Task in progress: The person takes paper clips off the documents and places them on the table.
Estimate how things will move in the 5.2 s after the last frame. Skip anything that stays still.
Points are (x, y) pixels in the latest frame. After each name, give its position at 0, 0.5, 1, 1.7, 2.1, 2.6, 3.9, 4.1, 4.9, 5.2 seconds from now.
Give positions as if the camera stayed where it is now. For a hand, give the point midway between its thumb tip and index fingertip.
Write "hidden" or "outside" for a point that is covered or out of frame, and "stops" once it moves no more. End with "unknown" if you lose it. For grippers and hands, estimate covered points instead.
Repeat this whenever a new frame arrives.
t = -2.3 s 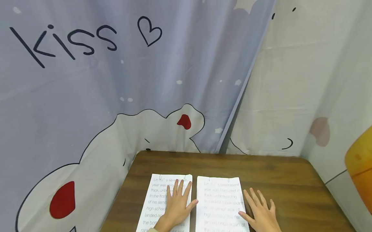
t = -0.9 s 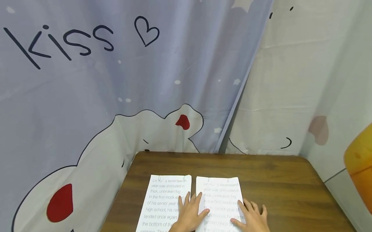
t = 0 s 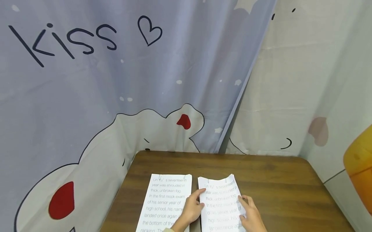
blue paper clip: (226, 180) (229, 177) (230, 177) (233, 178) (234, 178) (235, 178) (236, 179) (235, 180) (243, 180) (248, 186)
left hand: (203, 195) (201, 193) (200, 195) (201, 197) (201, 198) (202, 198) (202, 199) (202, 199) (198, 201) (195, 197)
right hand: (237, 205) (238, 198) (233, 177) (229, 178) (229, 179) (231, 178) (231, 179) (230, 179) (239, 174) (245, 182)

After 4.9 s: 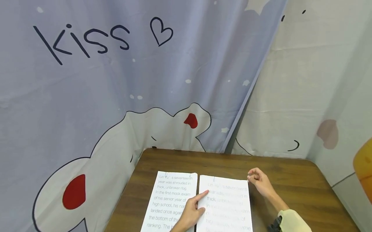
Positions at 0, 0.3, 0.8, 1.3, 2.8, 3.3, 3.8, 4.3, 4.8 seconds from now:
blue paper clip: (249, 180) (254, 186) (252, 191) (252, 193) hidden hidden hidden hidden hidden
right hand: (245, 174) (250, 182) (249, 189) (248, 191) (228, 168) (218, 172) (216, 177) stops

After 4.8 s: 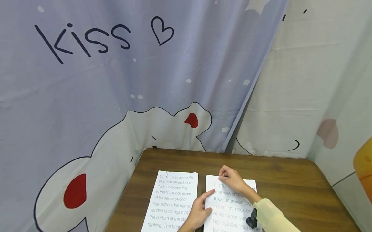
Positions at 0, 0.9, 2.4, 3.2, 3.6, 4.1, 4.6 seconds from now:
blue paper clip: (221, 177) (223, 174) (253, 179) (256, 189) (255, 191) stops
right hand: (217, 175) (220, 171) (250, 177) (252, 188) (253, 191) stops

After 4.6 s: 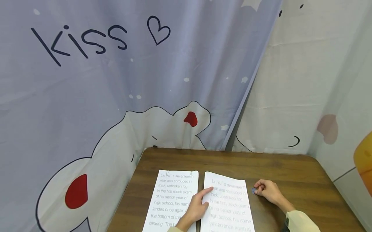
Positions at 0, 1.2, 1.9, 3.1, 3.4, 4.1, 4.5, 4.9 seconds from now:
stack of printed white pages: (173, 201) (173, 201) (175, 199) (173, 198) (170, 198) (178, 192) (191, 196) (197, 197)
green paper clip: (191, 173) (191, 173) (191, 173) (187, 171) (184, 171) (192, 157) (205, 161) (212, 160)
dark paper clip: (167, 173) (167, 173) (167, 173) (166, 168) (165, 166) (165, 158) (178, 161) (183, 161)
left hand: (208, 194) (183, 184) (159, 187) (159, 189) (156, 185) (161, 177) (173, 181) (179, 181)

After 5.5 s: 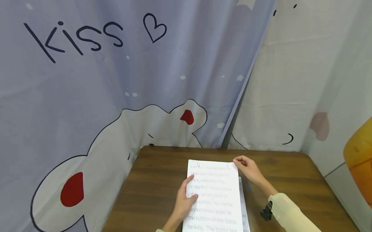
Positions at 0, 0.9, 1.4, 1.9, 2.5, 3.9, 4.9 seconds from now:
green paper clip: (228, 165) (232, 167) (233, 168) (238, 165) (247, 168) (252, 186) (252, 187)
right hand: (231, 160) (226, 167) (228, 167) (235, 163) (243, 168) (249, 184) (248, 175)

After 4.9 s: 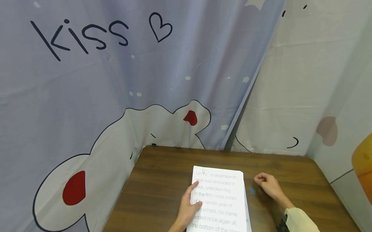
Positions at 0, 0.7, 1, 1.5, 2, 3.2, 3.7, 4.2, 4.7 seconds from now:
stack of printed white pages: (218, 201) (225, 203) (227, 203) (228, 203) (231, 204) stops
dark paper clip: (203, 171) (210, 174) (211, 175) (213, 175) (217, 175) stops
left hand: (198, 191) (204, 195) (206, 195) (207, 195) (211, 195) (212, 196) stops
right hand: (252, 178) (240, 163) (234, 161) (222, 166) (215, 172) (215, 174) (215, 173) (215, 171) (216, 170)

